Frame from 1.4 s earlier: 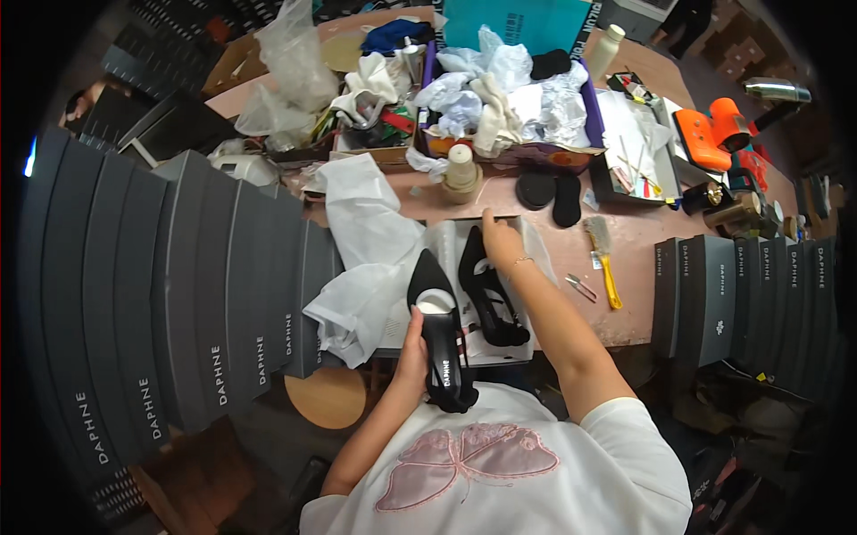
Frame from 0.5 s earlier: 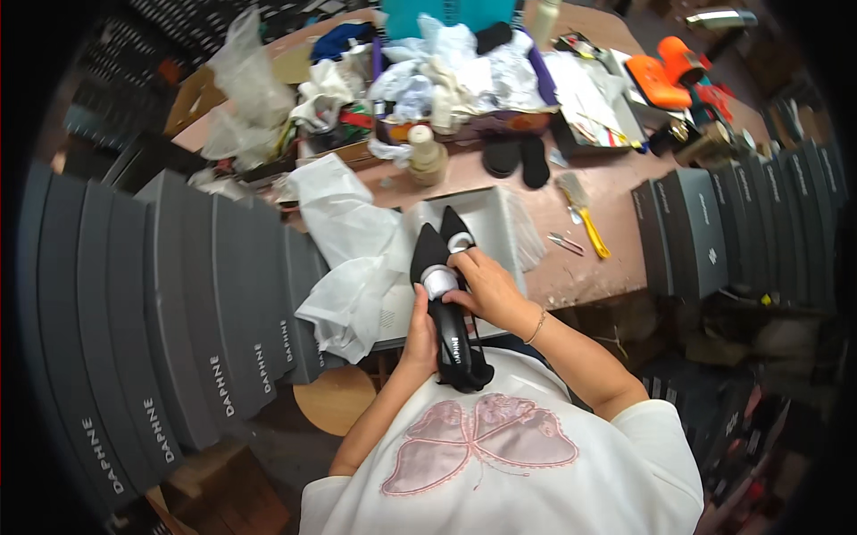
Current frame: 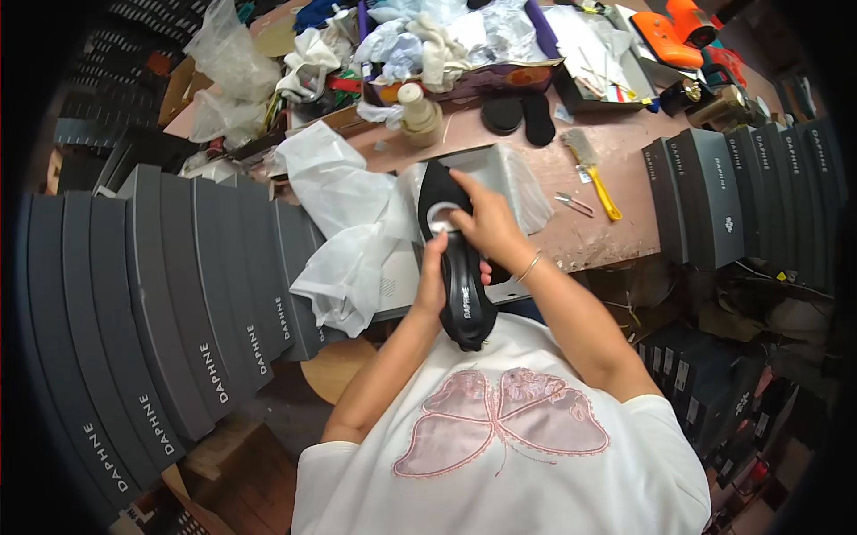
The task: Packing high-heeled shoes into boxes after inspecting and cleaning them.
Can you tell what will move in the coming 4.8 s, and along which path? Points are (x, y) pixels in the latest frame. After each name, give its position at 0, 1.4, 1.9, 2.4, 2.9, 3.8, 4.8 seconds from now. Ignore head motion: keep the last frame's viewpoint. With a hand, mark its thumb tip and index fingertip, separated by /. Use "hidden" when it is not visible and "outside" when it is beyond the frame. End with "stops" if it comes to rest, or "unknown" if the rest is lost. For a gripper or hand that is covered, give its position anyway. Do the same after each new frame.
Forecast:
black pointed high-heeled shoe: (455, 261) (518, 237) (516, 272) (490, 256) (491, 239) (492, 230) (497, 227)
black pointed high-heeled shoe: (495, 272) (464, 211) stops
left hand: (442, 228)/(483, 247) (488, 267)/(469, 231) (490, 311)/(490, 288) (480, 317)/(473, 309) (491, 311)/(488, 309) (489, 295)/(486, 291) (497, 256)/(490, 256)
right hand: (453, 214)/(458, 169) (523, 267)/(527, 267) (530, 276)/(537, 274) (509, 321)/(517, 311) (509, 298)/(509, 309) (516, 294)/(513, 288) (543, 286)/(540, 281)

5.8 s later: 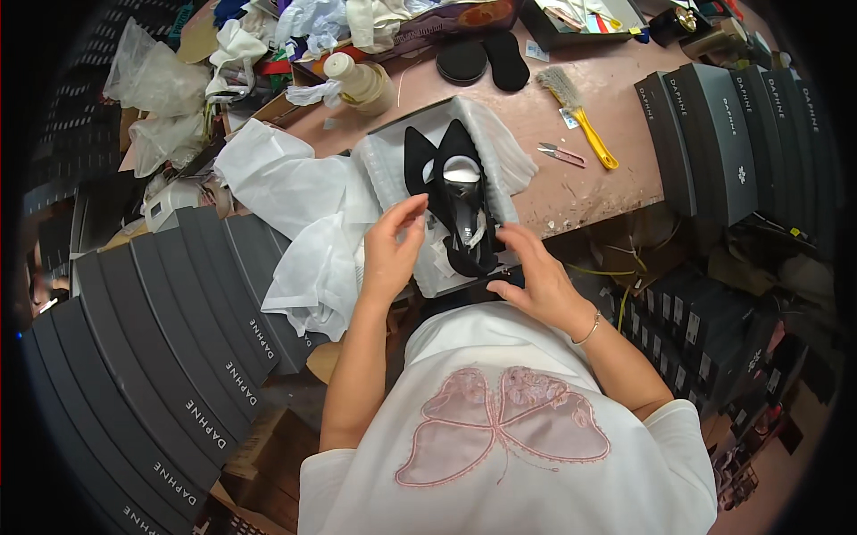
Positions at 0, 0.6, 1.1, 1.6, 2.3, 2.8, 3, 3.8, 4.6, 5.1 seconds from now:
black pointed high-heeled shoe: (462, 198) (539, 164) (567, 186) (458, 239) (491, 240) (488, 278) (491, 280) (506, 266) (513, 284) (498, 257)
black pointed high-heeled shoe: (420, 167) (420, 167) (438, 182) (440, 180) (430, 201) stops
yellow-handled brush: (578, 116) (578, 116) (578, 116) (578, 116) (576, 115) (578, 110) (552, 121) (607, 116) (608, 102) (608, 102)
left hand: (426, 221)/(427, 200) (414, 223)/(415, 197) (433, 218)/(452, 202) (498, 274)/(500, 174) (530, 276)/(526, 275) (514, 308)/(512, 313) (516, 309)/(515, 309) (531, 308)/(524, 302) (542, 323)/(529, 313) (527, 313)/(517, 301)
right hand: (497, 288)/(499, 248) (648, 176)/(602, 156) (674, 219)/(645, 197) (596, 230)/(541, 208) (586, 122)/(587, 117) (583, 127)/(588, 122) (592, 177)/(582, 156) (614, 141)/(612, 119) (545, 240)/(531, 235) (602, 141)/(602, 114)

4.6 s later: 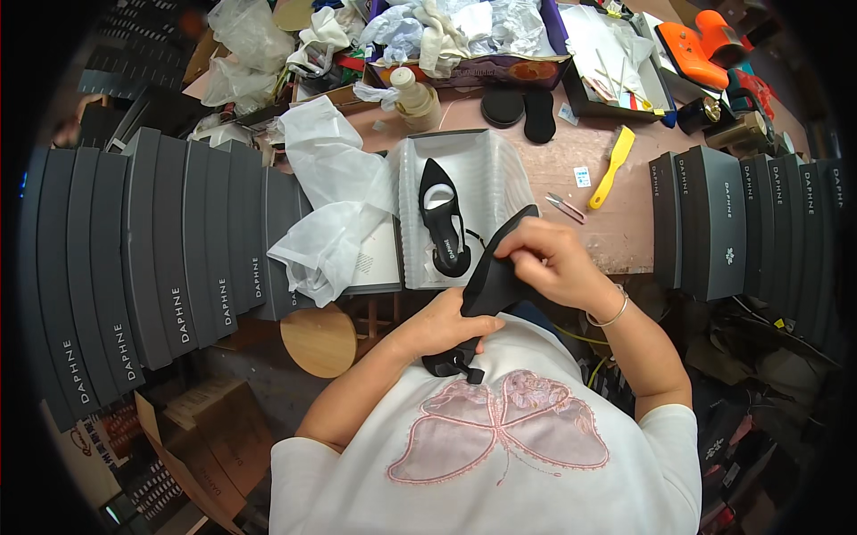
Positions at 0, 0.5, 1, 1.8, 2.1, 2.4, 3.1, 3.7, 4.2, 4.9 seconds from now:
black pointed high-heeled shoe: (487, 288) (486, 262) (494, 239) (449, 208) (404, 234) (396, 255) (408, 237) (471, 256) (402, 366) (421, 338)
white translucent shoe bag: (323, 249) (323, 249) (323, 249) (323, 249) (323, 249) (323, 249) (323, 249) (323, 249) (336, 238) (337, 317)
yellow-handled brush: (612, 166) (612, 166) (625, 177) (630, 194) stops
left hand: (504, 326)/(495, 318) (492, 312)/(487, 302) (509, 284)/(507, 275) (427, 193)/(451, 166) (349, 243)/(399, 209) (377, 234)/(417, 223) (418, 219)/(436, 219) (299, 276)/(285, 244) (306, 237)/(298, 229) (346, 311)/(345, 302)
right hand: (521, 250)/(510, 242) (599, 195)/(605, 172) (610, 173)/(629, 159) (544, 242)/(508, 234) (490, 313)/(481, 275) (473, 343)/(465, 276) (447, 341)/(414, 270) (542, 271)/(492, 248) (512, 377)/(440, 344) (507, 336)/(460, 341)

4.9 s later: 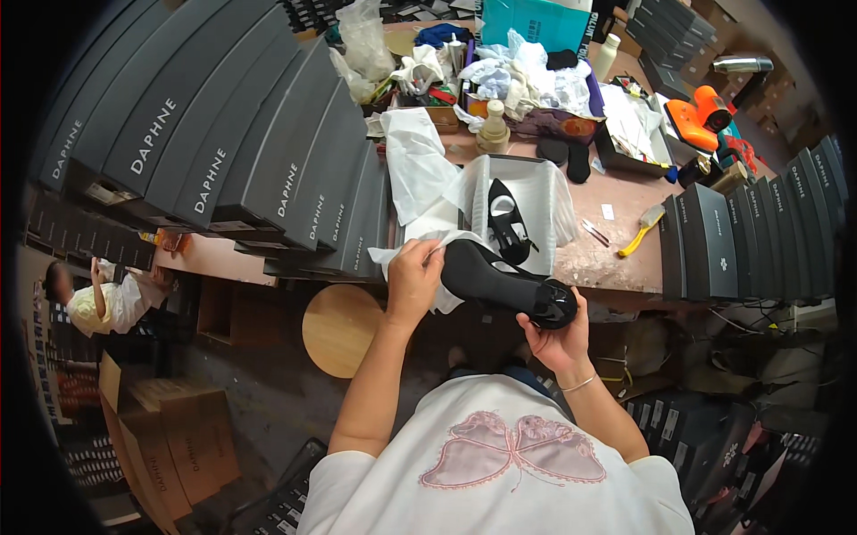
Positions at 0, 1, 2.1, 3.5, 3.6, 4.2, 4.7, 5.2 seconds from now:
black pointed high-heeled shoe: (506, 285) (631, 234) stops
black pointed high-heeled shoe: (508, 222) (508, 222) (525, 224) (526, 280) (526, 280) (519, 283) (535, 276) (548, 238)
white translucent shoe bag: (426, 263) (627, 215) (636, 221) stops
white translucent shoe bag: (418, 163) (418, 163) (418, 163) (464, 220) (461, 219) (448, 234) (467, 244) (548, 220)
left hand: (443, 252)/(441, 246) (617, 289)/(623, 274) (524, 245)/(526, 252) (455, 249)/(455, 247) (455, 251)/(456, 251) (424, 235)/(424, 225) (484, 247)/(484, 237) (581, 301)/(595, 288)
right hand: (577, 287)/(541, 288) (622, 256)/(628, 241) (562, 246)/(555, 222) (572, 268)/(536, 272) (574, 270)/(538, 272) (590, 276)/(557, 279) (601, 278)/(571, 275) (563, 283)/(552, 271)

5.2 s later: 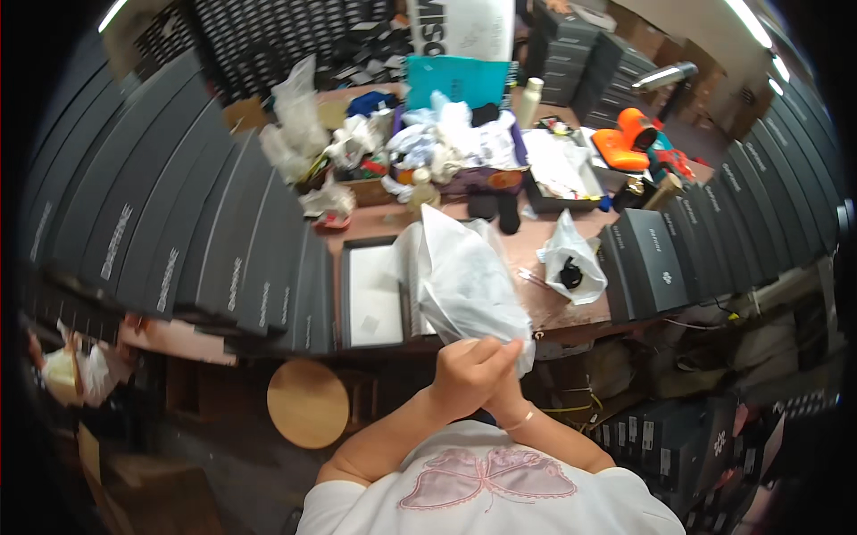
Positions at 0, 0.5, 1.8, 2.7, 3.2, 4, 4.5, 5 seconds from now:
black pointed high-heeled shoe: (570, 270) (570, 270) (570, 270) (570, 270) (566, 266) (469, 287) (432, 291) (429, 297)
black pointed high-heeled shoe: (475, 297) (503, 243) (427, 298) hidden hidden hidden hidden hidden
white translucent shoe bag: (570, 258) (570, 258) (570, 258) (570, 258) (566, 254) (475, 293) (432, 289) (429, 295)
white translucent shoe bag: (469, 284) (506, 242) (429, 304) hidden hidden hidden hidden hidden
white foam lining sheet: (408, 267) (408, 267) (408, 267) (452, 259) (469, 263) (464, 170) (464, 170) (470, 181)
left hand: (505, 358)/(515, 344) (536, 337)/(528, 303) (407, 349)/(404, 361) (450, 318)/(428, 291) (446, 326)/(435, 290) (422, 318)/(419, 268) (455, 285)/(432, 272) (476, 311)/(438, 285)
right hand: (493, 340)/(481, 329) (501, 283)/(499, 262) (429, 329)/(439, 312) (527, 281)/(529, 256) (582, 264)/(569, 246) (551, 286)/(521, 275) (466, 324)/(467, 305) (495, 266)/(495, 274)

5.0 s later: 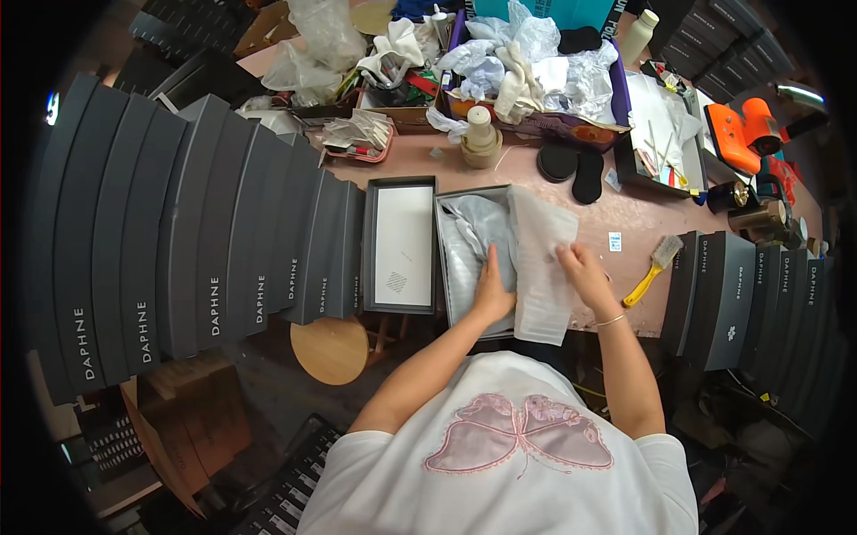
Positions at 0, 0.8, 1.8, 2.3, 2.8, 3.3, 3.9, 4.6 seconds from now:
white translucent shoe bag: (475, 258) (460, 203) hidden hidden hidden hidden hidden hidden
yellow-handled brush: (653, 270) (653, 270) (653, 270) (653, 270) (628, 247) (631, 207) stops
grey shoebox base with white interior: (481, 265) (484, 262) (465, 252) (725, 296) (724, 312) stops
grey DAPHNE shoebox lid: (402, 246) (402, 238) (473, 246) (742, 300) (750, 316) stops
white foam lining sheet: (541, 265) (414, 294) hidden hidden hidden hidden hidden hidden
closed grey DAPHNE shoebox: (198, 227) (198, 227) (198, 227) (198, 227) (198, 227) (198, 227) (116, 150) (435, 245)
left hand: (524, 292)/(489, 246) (431, 292)/(426, 280) (439, 269)/(444, 270) (680, 366)/(694, 326) (456, 393)/(451, 379) (471, 387)/(463, 367) (441, 386)/(436, 360) (421, 308)/(440, 295)
right hand: (559, 254)/(557, 260) (462, 291)/(463, 227) (492, 249)/(510, 254) (760, 355)/(774, 339) (600, 261)/(613, 246) (462, 370)/(376, 335) (104, 311)/(80, 334) (508, 388)/(498, 378)

